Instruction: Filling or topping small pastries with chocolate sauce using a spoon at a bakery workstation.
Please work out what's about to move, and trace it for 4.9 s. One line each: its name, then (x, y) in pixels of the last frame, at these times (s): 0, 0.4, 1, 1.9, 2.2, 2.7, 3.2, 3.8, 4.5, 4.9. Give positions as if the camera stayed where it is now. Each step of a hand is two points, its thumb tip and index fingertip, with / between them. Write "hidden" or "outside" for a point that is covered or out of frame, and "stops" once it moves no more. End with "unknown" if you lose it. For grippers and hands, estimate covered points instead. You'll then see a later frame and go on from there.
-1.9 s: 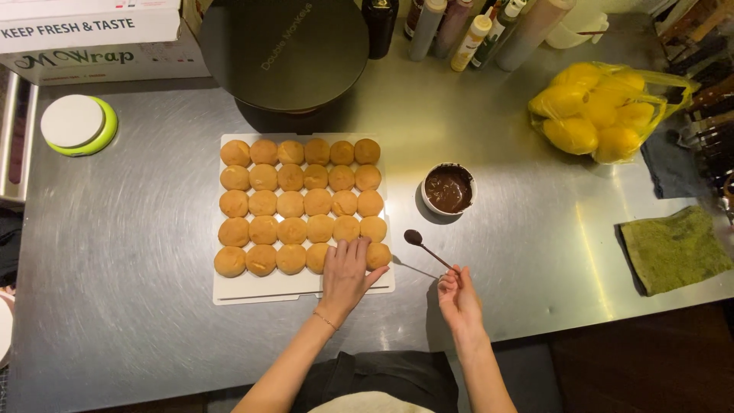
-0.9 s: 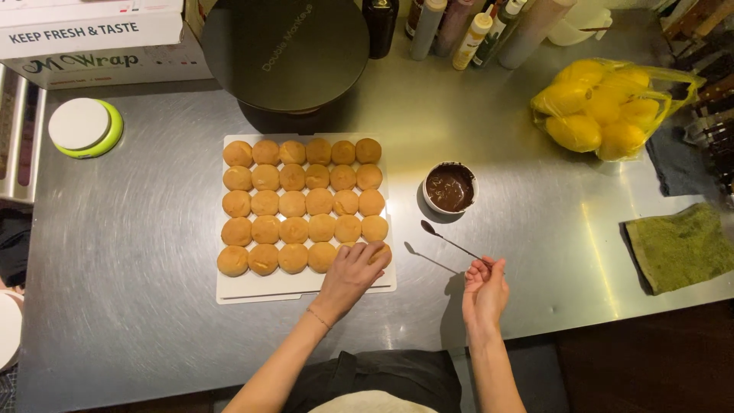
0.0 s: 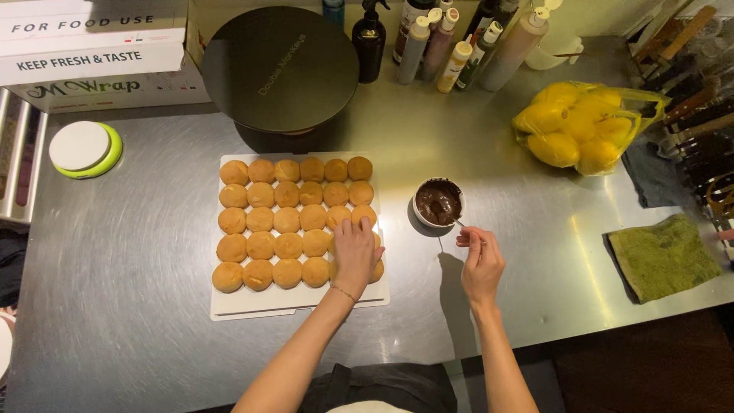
long thin metal spoon: (456, 223) (463, 223) (469, 228) (376, 258) (382, 255) (405, 252) (425, 248) (456, 245) (439, 220) (465, 221)
small round golden pastry: (375, 241) (370, 233) (363, 221) (315, 220) (321, 225) (329, 220) (368, 242) stops
small round golden pastry: (365, 215) (365, 215) (365, 215) (365, 215) (365, 215) (365, 215) (365, 215) (365, 215) (365, 215) (344, 208)
left hand: (382, 249)/(364, 229) (377, 250)/(368, 229) (370, 224)/(350, 215) (299, 225)/(318, 215) (315, 231)/(318, 217) (319, 223)/(327, 214) (376, 258)/(360, 234) (387, 250)/(379, 248) (376, 220)/(356, 205) (373, 225)/(363, 203)
right hand: (478, 233)/(464, 232) (498, 251)/(487, 244) (500, 243)/(488, 240) (388, 281)/(381, 274) (398, 276)/(390, 270) (447, 266)/(434, 265) (462, 268)/(450, 266) (490, 267)/(477, 263) (448, 234)/(442, 231) (505, 236)/(484, 232)

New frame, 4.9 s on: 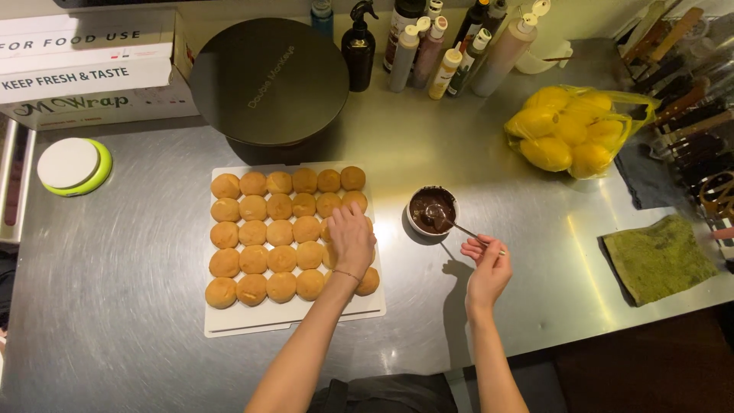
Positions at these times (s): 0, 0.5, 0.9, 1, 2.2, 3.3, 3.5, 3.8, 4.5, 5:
long thin metal spoon: (461, 228) (462, 225) (370, 241) (367, 242) (398, 242) (463, 226) (437, 225) (447, 224) (456, 225) (358, 212)
small round golden pastry: (339, 221) (311, 212) (309, 214) (309, 214) (338, 209) (357, 227) stops
small round golden pastry: (356, 201) (356, 201) (356, 201) (356, 201) (356, 201) (356, 201) (356, 201) (360, 200) (288, 192) (294, 191)
left hand: (369, 234)/(358, 213) (294, 199)/(319, 206) (294, 209)/(314, 209) (296, 208)/(315, 208) (354, 216)/(327, 207) (363, 207)/(355, 199) (369, 206)/(340, 181) (363, 206)/(346, 188) (275, 185)/(287, 185) (295, 187)/(285, 183)
right hand: (501, 243)/(480, 239) (488, 245)/(482, 242) (376, 256)/(373, 252) (375, 258)/(371, 254) (437, 260)/(425, 257) (497, 244)/(483, 240) (449, 246)/(446, 238) (464, 242)/(456, 238) (481, 247)/(472, 242) (365, 224)/(361, 221)

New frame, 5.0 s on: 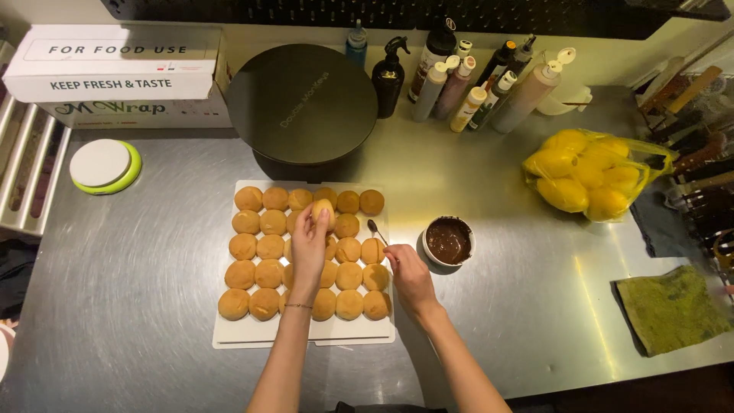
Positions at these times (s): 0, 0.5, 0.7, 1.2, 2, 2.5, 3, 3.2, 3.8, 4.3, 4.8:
long thin metal spoon: (382, 239) (389, 236) (394, 236) (415, 238) (477, 267) stops
small round golden pastry: (322, 212) (337, 211) (339, 211) (353, 212) (376, 223) stops
left hand: (324, 209)/(312, 203) (349, 212)/(328, 200) (353, 213)/(331, 199) (371, 219)/(346, 202) (343, 223)/(332, 211) (175, 346)/(172, 337) (208, 369)/(203, 360) (206, 370)/(204, 361) (209, 363)/(207, 344) (225, 357)/(222, 341) (241, 371)/(223, 343)
right hand: (389, 252)/(384, 248) (396, 253)/(391, 250) (405, 251)/(399, 247) (473, 259)/(452, 255) (448, 290)/(429, 286) (388, 253)/(394, 231) (409, 268)/(420, 242) (411, 270)/(418, 256) (417, 311)/(417, 297) (403, 336)/(411, 316) (386, 324)/(403, 302)

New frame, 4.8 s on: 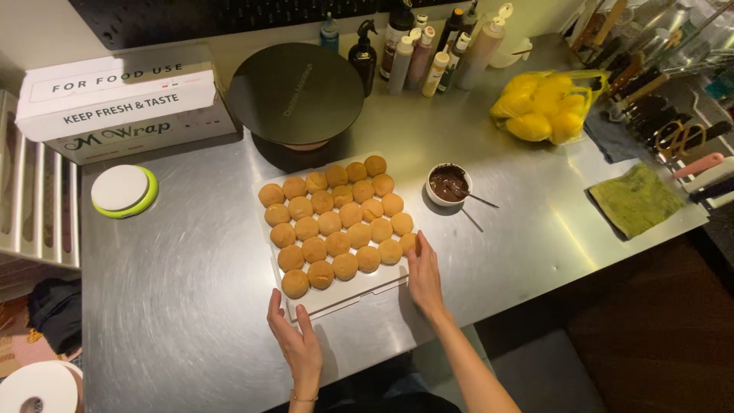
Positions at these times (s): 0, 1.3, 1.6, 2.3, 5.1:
right hand: (410, 253)/(419, 235) (457, 124)/(443, 128) (538, 215)/(506, 234) (717, 343)/(684, 350) unknown

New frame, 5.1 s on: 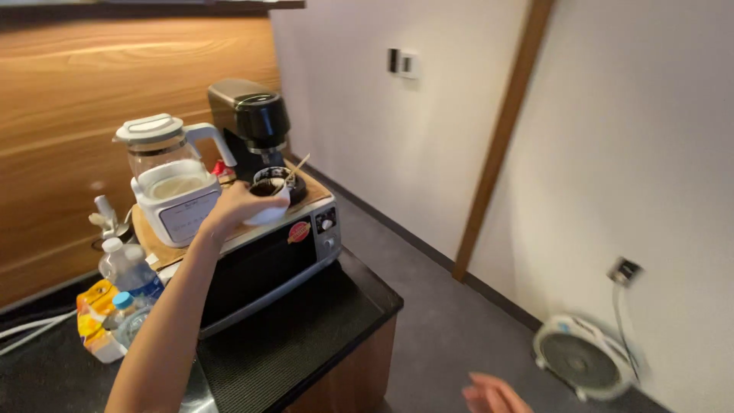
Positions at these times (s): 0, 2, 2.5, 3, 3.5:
left hand: (287, 208)/(259, 198) outside outside unknown
right hand: (480, 370)/(466, 357) outside outside unknown

